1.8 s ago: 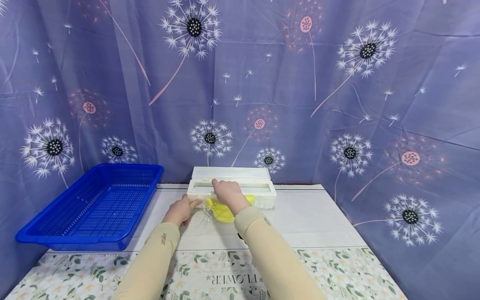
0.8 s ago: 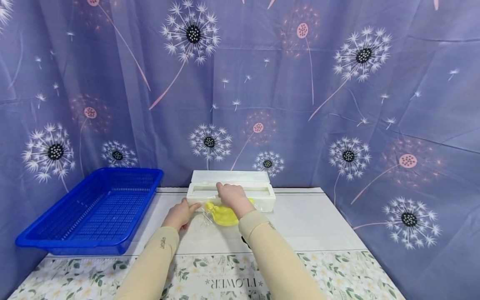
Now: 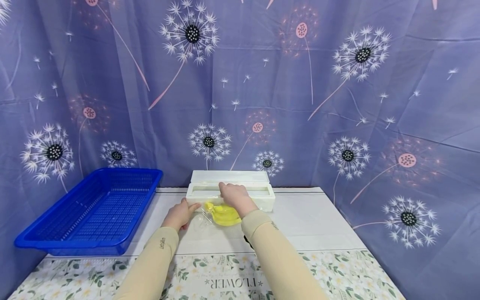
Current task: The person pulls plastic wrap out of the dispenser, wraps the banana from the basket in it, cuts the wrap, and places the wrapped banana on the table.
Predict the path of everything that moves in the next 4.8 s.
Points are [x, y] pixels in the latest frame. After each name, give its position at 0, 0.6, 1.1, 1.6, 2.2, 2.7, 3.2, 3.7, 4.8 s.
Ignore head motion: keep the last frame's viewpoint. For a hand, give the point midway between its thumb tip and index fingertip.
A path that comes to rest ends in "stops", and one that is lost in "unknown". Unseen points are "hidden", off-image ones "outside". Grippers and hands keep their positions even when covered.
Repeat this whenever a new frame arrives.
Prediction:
right hand: [226, 194] [228, 194] [229, 195] [230, 195] [231, 195] [233, 195] [237, 195] [241, 195] [247, 195]

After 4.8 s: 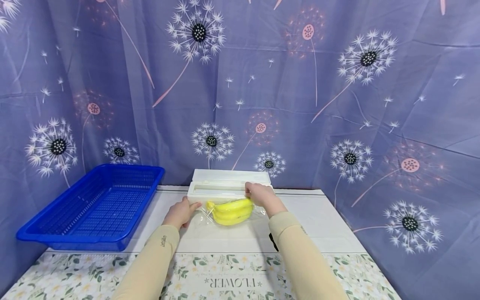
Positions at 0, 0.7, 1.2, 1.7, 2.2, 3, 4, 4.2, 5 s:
right hand: [249, 195] [251, 195] [252, 196] [254, 196] [254, 196] [256, 196] [259, 196] [259, 196] [265, 196]

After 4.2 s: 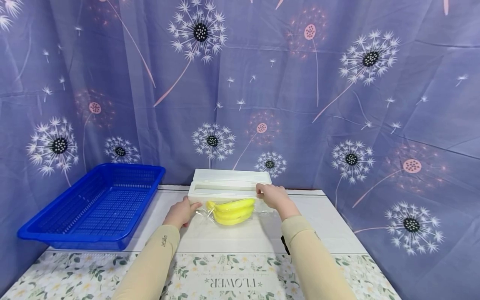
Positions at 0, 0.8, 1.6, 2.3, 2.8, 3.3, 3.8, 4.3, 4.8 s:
right hand: [260, 197] [266, 197] [269, 197] [271, 197] [272, 197] [275, 197] [275, 195] [239, 205] [237, 207]

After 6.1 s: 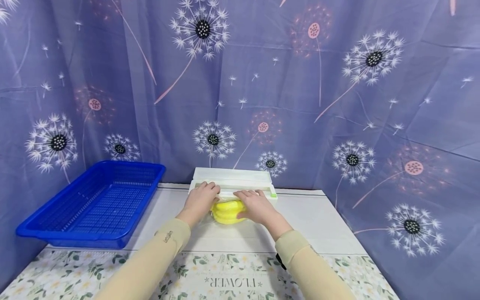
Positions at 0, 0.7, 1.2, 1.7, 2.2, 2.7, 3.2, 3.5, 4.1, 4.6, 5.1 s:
yellow banana bunch: [229, 212] [229, 213] [231, 217] [234, 225] [234, 236] stops
clear plastic wrap sheet: [225, 212] [226, 214] [226, 222] [234, 227] [234, 236] [240, 234] [242, 233] [238, 236] stops
left hand: [221, 198] [222, 201] [234, 215] [232, 227] [232, 243] stops
right hand: [238, 205] [240, 207] [242, 216] [243, 225] [244, 242] [244, 226] [249, 197] [238, 210] [237, 211] [240, 208] [242, 211]

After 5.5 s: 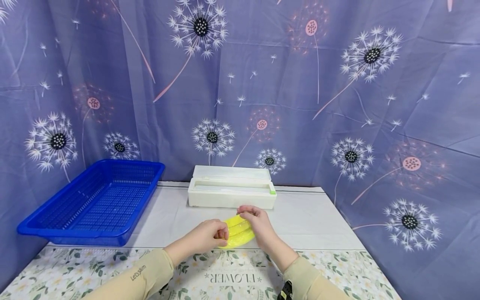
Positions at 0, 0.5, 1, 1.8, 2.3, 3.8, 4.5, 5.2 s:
yellow banana bunch: [237, 232] [236, 231] [235, 219] [236, 213] [236, 211] [228, 207] [239, 206] [232, 213]
clear plastic wrap sheet: [237, 231] [236, 231] [235, 219] [235, 213] [235, 210] [228, 205] [236, 204] [232, 212]
left hand: [229, 242] [229, 242] [234, 224] [225, 215] [226, 209] [210, 176] [220, 180] [213, 216]
right hand: [243, 211] [239, 217] [242, 206] [246, 199] [249, 196] [243, 197] [250, 195] [243, 200]

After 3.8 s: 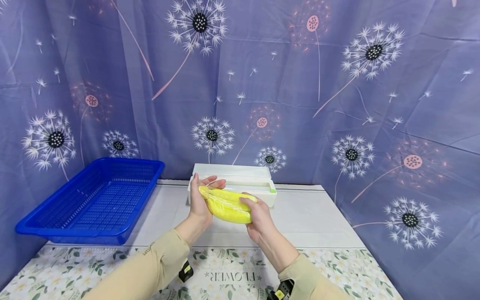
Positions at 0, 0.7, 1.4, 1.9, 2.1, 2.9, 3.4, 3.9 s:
yellow banana bunch: [228, 206] [238, 204] [232, 211] [233, 212] [234, 212] [235, 210] [234, 214] [236, 219]
clear plastic wrap sheet: [228, 204] [236, 203] [232, 210] [232, 212] [233, 212] [235, 210] [234, 214] [236, 218]
left hand: [209, 175] [219, 179] [213, 215] [213, 219] [220, 223] [222, 214] stops
right hand: [243, 196] [250, 193] [243, 199] [243, 200] [244, 200] [247, 195] [246, 205] [248, 209]

